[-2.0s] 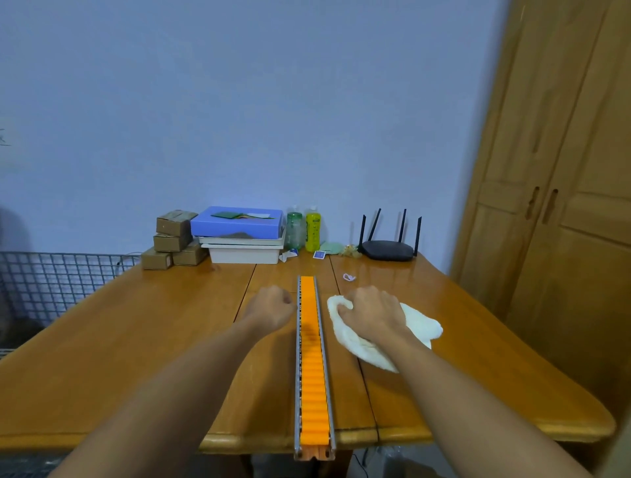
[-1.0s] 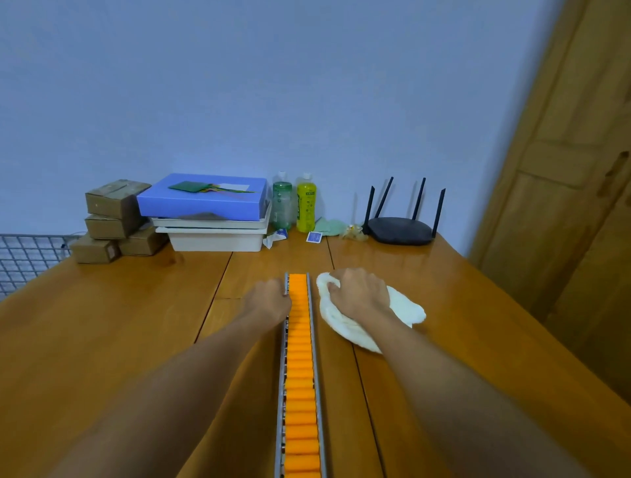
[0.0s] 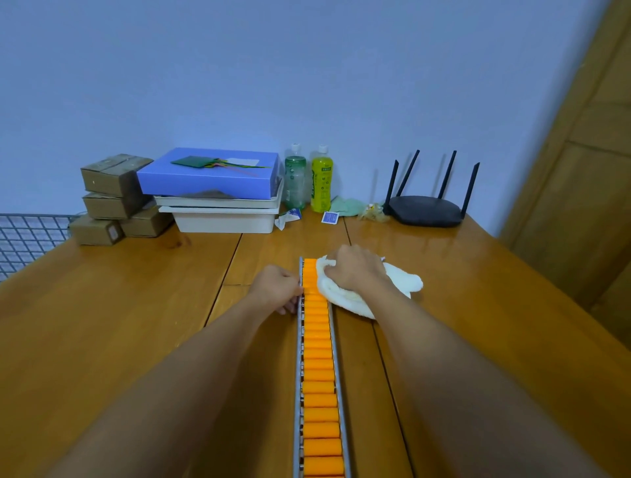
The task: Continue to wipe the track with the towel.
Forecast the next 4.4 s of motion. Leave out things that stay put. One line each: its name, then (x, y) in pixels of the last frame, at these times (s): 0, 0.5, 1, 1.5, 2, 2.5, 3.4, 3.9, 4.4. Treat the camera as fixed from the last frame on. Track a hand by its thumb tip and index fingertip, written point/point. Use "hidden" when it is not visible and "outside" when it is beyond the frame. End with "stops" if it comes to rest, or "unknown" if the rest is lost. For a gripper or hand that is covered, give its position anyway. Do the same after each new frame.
white towel: (367, 292) (372, 301) (376, 323) (388, 350) (413, 393) (434, 434) outside outside outside
left hand: (297, 287)/(301, 289) (296, 291)/(298, 283) (295, 306)/(296, 314) (293, 340)/(292, 354) (292, 378)/(292, 392) (289, 420)/(291, 435) outside outside outside
right hand: (329, 264)/(333, 258) (332, 279)/(332, 275) (333, 294)/(333, 282) (336, 322)/(339, 313) (342, 362)/(347, 355) (349, 412)/(351, 394) outside outside outside

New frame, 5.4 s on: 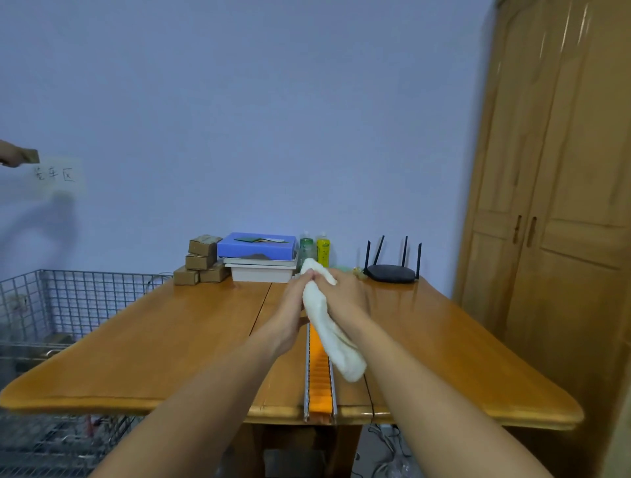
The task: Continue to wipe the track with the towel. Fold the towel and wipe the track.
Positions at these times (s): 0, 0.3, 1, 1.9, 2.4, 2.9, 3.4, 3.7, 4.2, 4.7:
white towel: (327, 321) (317, 296) (285, 298) (290, 316) (289, 320) (287, 326) (283, 338) (280, 347) (278, 361) (276, 376)
left hand: (311, 271)/(321, 280) (311, 248)/(322, 256) (308, 260)/(303, 251) (306, 289)/(305, 283) (308, 293)/(307, 289) (309, 300)/(307, 295) (308, 311)/(306, 305) (308, 318)/(306, 311) (307, 329)/(305, 320) (307, 339)/(304, 330)
right hand: (313, 275)/(310, 289) (319, 265)/(312, 258) (336, 268)/(333, 273) (322, 305)/(323, 303) (324, 306)/(323, 303) (324, 309)/(321, 304) (325, 321)/(326, 320) (327, 328)/(325, 326) (327, 339)/(326, 336) (328, 352)/(329, 345)

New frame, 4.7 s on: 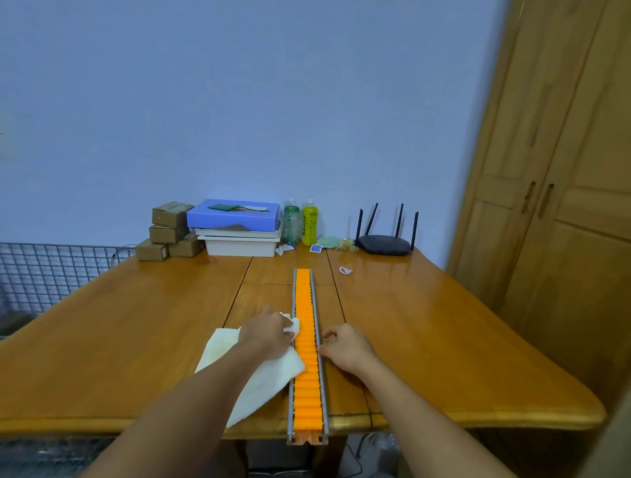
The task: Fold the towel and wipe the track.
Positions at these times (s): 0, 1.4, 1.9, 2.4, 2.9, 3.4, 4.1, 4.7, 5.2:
white towel: (256, 373) (236, 468) (253, 431) (292, 363) (312, 324) (318, 312) (314, 320) stops
left hand: (293, 329)/(289, 317) (292, 422)/(284, 391) (291, 346)/(279, 313) (282, 271)/(264, 268) (274, 270)/(274, 274) (268, 250)/(275, 259) (259, 253)/(272, 269) (263, 251)/(276, 262) (261, 254)/(275, 264)
right hand: (317, 345)/(318, 336) (336, 418)/(340, 425) (294, 397)/(292, 406) (304, 346)/(306, 343) (341, 305)/(344, 292) (341, 291)/(345, 275) (364, 269)/(353, 270) (371, 264)/(360, 266) (369, 266)/(358, 268)

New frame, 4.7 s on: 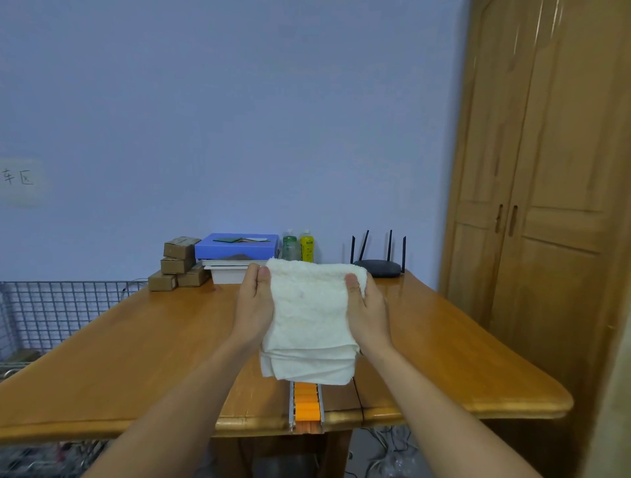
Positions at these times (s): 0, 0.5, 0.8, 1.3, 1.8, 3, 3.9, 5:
white towel: (311, 320) (309, 323) (317, 313) (333, 289) (316, 298) (318, 310) (346, 313) (376, 359)
left hand: (264, 267)/(275, 276) (263, 270)/(275, 277) (289, 274)/(279, 272) (322, 243)/(335, 252) (291, 245)/(298, 249) (270, 251)/(285, 260) (302, 257)/(312, 267) (347, 318)/(340, 326)
right hand: (352, 273)/(344, 277) (350, 275)/(342, 278) (345, 264)/(343, 284) (329, 255)/(321, 269) (351, 244)/(360, 248) (359, 254)/(362, 280) (382, 255)/(389, 281) (393, 316)/(402, 316)

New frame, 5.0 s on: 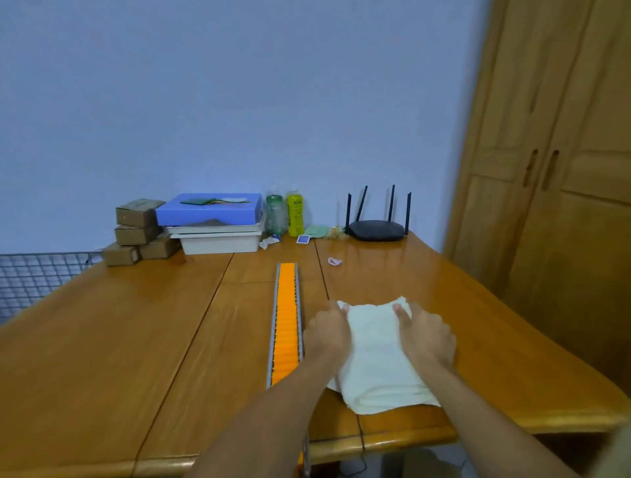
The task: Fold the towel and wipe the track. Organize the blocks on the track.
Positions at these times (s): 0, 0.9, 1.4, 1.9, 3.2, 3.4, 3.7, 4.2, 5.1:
left hand: (341, 302)/(332, 310) (273, 290)/(275, 288) (275, 288)/(276, 282) (275, 289)/(276, 283) (270, 298)/(275, 293) (271, 303)/(275, 298) (270, 315)/(275, 308) (267, 339)/(271, 331) (261, 400)/(267, 387)
right hand: (400, 300)/(411, 297) (362, 278)/(370, 285) (287, 265)/(293, 258) (278, 261)/(288, 267) (279, 293)/(292, 305) (280, 299)/(293, 309) (277, 310)/(293, 320) (274, 333)/(294, 344) (272, 416)/(302, 417)

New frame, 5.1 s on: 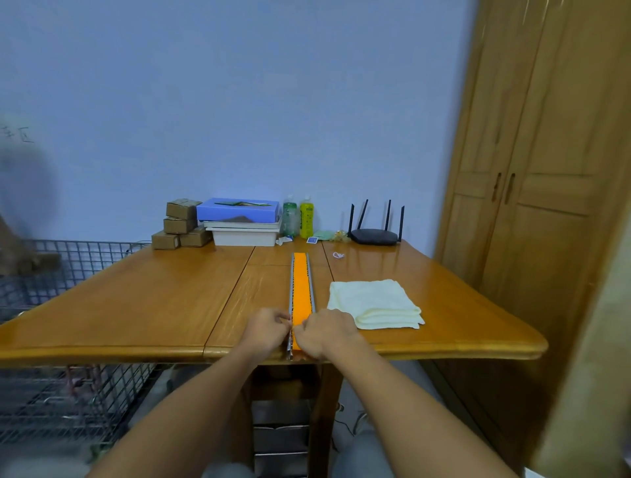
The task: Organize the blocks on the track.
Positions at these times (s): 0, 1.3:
left hand: (286, 320)/(289, 316) (285, 336)/(288, 339)
right hand: (296, 318)/(314, 330) (305, 341)/(321, 356)

